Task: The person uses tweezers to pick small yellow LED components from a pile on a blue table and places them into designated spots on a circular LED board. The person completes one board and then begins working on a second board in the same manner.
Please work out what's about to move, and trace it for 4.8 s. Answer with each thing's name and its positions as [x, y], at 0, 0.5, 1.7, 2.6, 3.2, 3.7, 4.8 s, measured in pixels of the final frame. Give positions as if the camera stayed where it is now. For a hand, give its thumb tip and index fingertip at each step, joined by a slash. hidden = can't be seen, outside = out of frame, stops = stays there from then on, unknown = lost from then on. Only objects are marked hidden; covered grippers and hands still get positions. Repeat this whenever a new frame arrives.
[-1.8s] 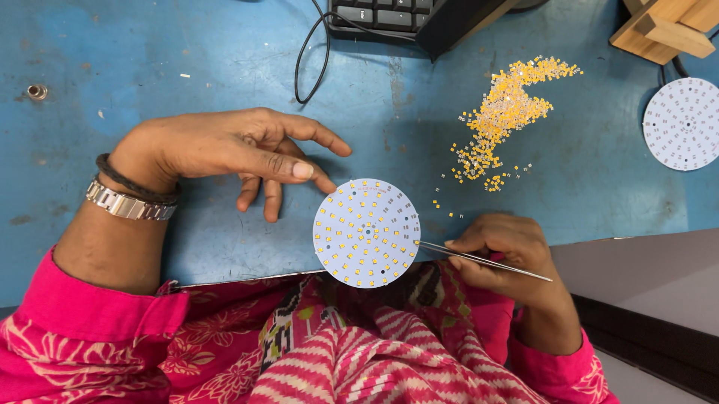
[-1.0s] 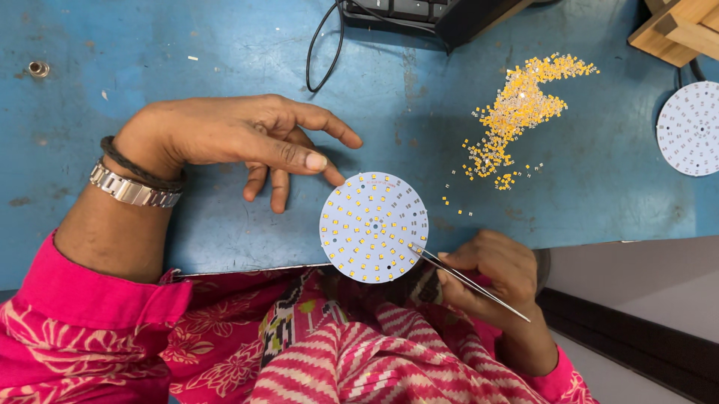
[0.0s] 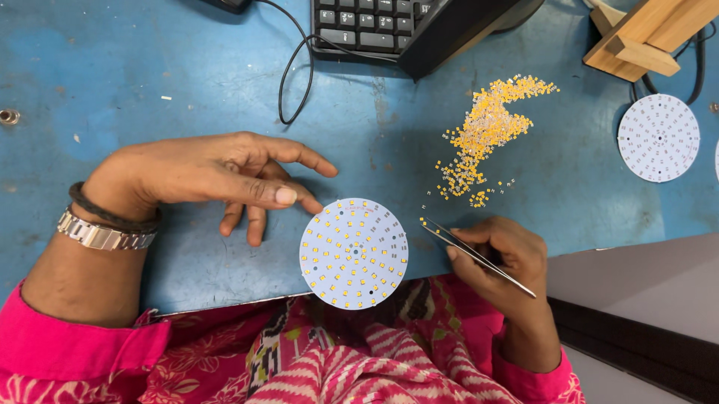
metal tweezers: [479, 258] [484, 259] [526, 293] [479, 264] [477, 266] [432, 299] [490, 275]
round white LED board with yellow LEDs: [354, 252] [354, 252] [354, 252] [331, 243] [328, 254] stops
left hand: [289, 200]/[339, 173] [288, 200]/[338, 175] [289, 183]/[334, 161] [301, 183]/[346, 157] [305, 182]/[350, 158] [328, 190]/[363, 163] [301, 198]/[346, 172]
right hand: [451, 245]/[462, 235] [455, 250]/[462, 239] [518, 292]/[502, 286] [455, 242]/[465, 239] [449, 246]/[458, 240] [398, 286]/[407, 276] [462, 255]/[471, 249]

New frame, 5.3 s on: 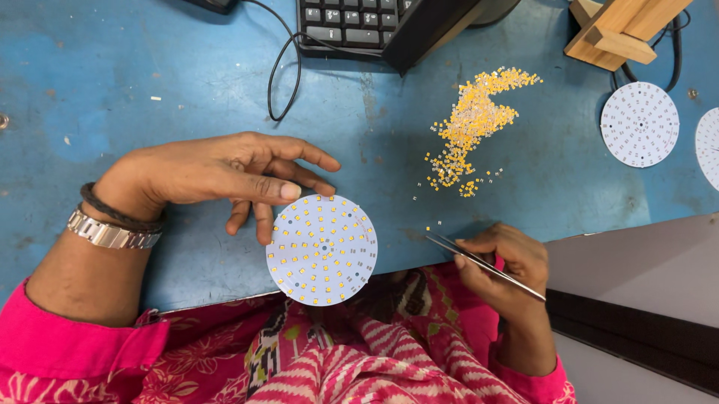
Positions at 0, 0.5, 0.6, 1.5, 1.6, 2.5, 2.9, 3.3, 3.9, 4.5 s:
metal tweezers: [485, 266] [487, 265] [488, 264] [412, 318] [445, 294] [461, 262] [465, 260] [458, 259] [468, 261] [451, 281]
left hand: [294, 193]/[342, 165] [299, 192]/[345, 166] [302, 191]/[347, 166] [313, 186]/[347, 159] [308, 189]/[348, 160] [299, 202]/[346, 170] unknown
right hand: [456, 251]/[465, 243] [458, 250]/[468, 241] [459, 249]/[469, 241] [389, 294]/[401, 294] [419, 270]/[432, 266] [436, 239]/[445, 236] [438, 239]/[447, 234] [432, 240]/[443, 233] [443, 238]/[451, 235] [422, 264]/[432, 259]

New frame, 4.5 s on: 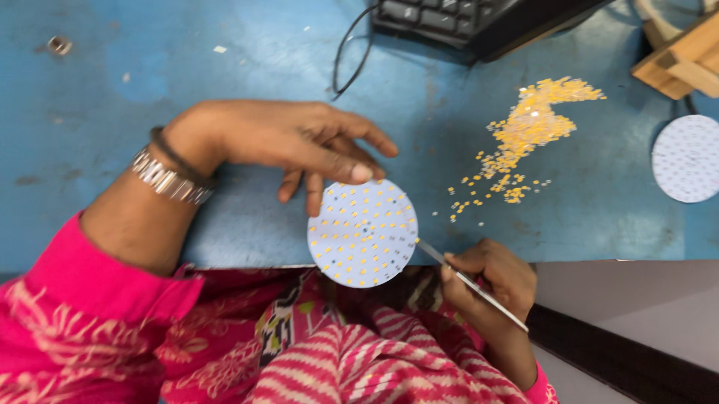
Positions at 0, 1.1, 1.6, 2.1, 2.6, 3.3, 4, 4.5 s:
metal tweezers: [472, 285] [498, 240] [489, 241] [490, 237] [453, 323] [436, 329] [481, 278] [483, 275]
right hand: [444, 264]/[455, 260] [474, 222]/[483, 215] [467, 225]/[476, 214] [468, 226]/[476, 214] [427, 291]/[441, 292] [412, 299]/[425, 299] [462, 252]/[473, 249] [462, 250]/[472, 247]

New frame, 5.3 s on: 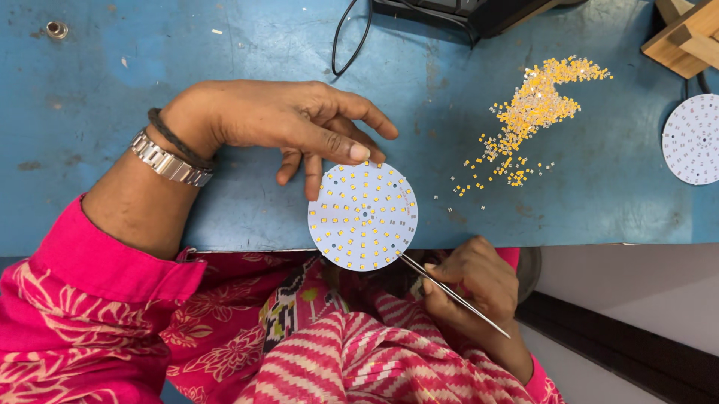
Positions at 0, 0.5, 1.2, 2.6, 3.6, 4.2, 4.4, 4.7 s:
metal tweezers: [454, 295] [492, 270] [497, 249] [504, 238] [483, 253] [514, 233] [513, 233] [484, 245]
left hand: [360, 159]/[392, 136] [349, 165]/[393, 140] [346, 165]/[391, 141] [351, 166]/[392, 140] [360, 163]/[393, 136] [349, 166]/[390, 140] [352, 166]/[393, 140] [360, 172]/[397, 144]
right hand: [425, 276]/[437, 270] [463, 245]/[475, 241] [475, 224]/[486, 221] [481, 216]/[489, 210] [451, 251]/[458, 236] [486, 220]/[494, 210] [487, 219]/[493, 210] [451, 242]/[457, 230]

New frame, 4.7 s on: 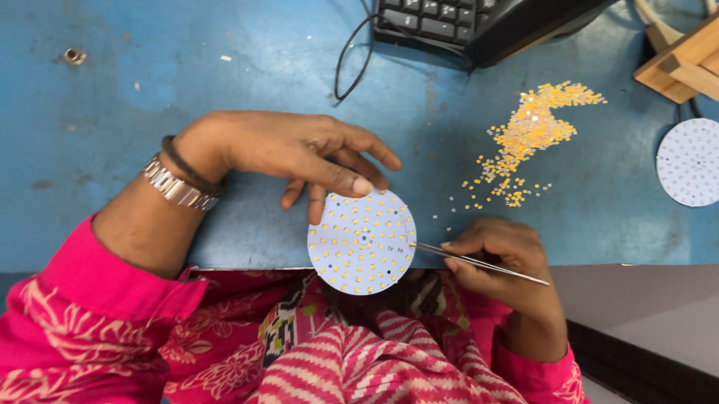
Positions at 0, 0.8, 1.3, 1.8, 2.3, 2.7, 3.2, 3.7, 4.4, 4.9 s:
metal tweezers: [482, 264] [504, 254] [517, 249] [469, 266] [503, 255] [533, 243] [531, 242] [481, 260] [498, 231] [490, 181]
left hand: [360, 193]/[397, 164] [358, 192]/[395, 164] [354, 196]/[394, 166] [361, 192]/[395, 164] [358, 193]/[395, 165] [354, 195]/[391, 166] [355, 196]/[394, 167] [363, 191]/[396, 163] [346, 108]/[386, 90] [362, 259]/[373, 240]
right hand: [450, 260]/[455, 248] [467, 240]/[474, 231] [491, 232]/[497, 224] [436, 264]/[444, 253] [466, 246]/[473, 237] [503, 231]/[510, 223] [501, 232]/[507, 223] [449, 258]/[456, 248] [471, 228]/[477, 216] [464, 174]/[474, 160]

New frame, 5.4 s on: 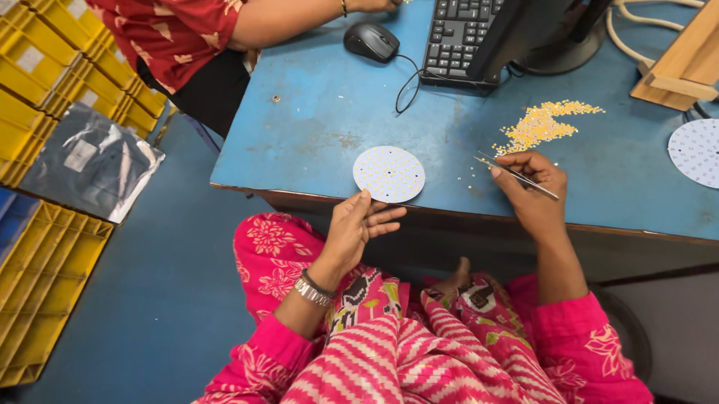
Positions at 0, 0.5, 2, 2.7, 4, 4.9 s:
metal tweezers: [518, 176] outside outside [529, 182] [488, 227] [582, 171]
round white LED board with yellow LEDs: [389, 174] [321, 161] [312, 154] stops
empty round white LED board: [699, 153] outside [609, 197] [413, 161] stops
left hand: [364, 191]/[386, 190] [284, 181]/[297, 179] [327, 233]/[345, 230] [375, 244]/[375, 227] [405, 233]/[399, 208] [413, 226]/[400, 193]
right hand: [495, 171]/[501, 161] outside [686, 203]/[701, 194] [505, 169]/[509, 159] [471, 248]/[470, 218] [578, 148]/[558, 145]

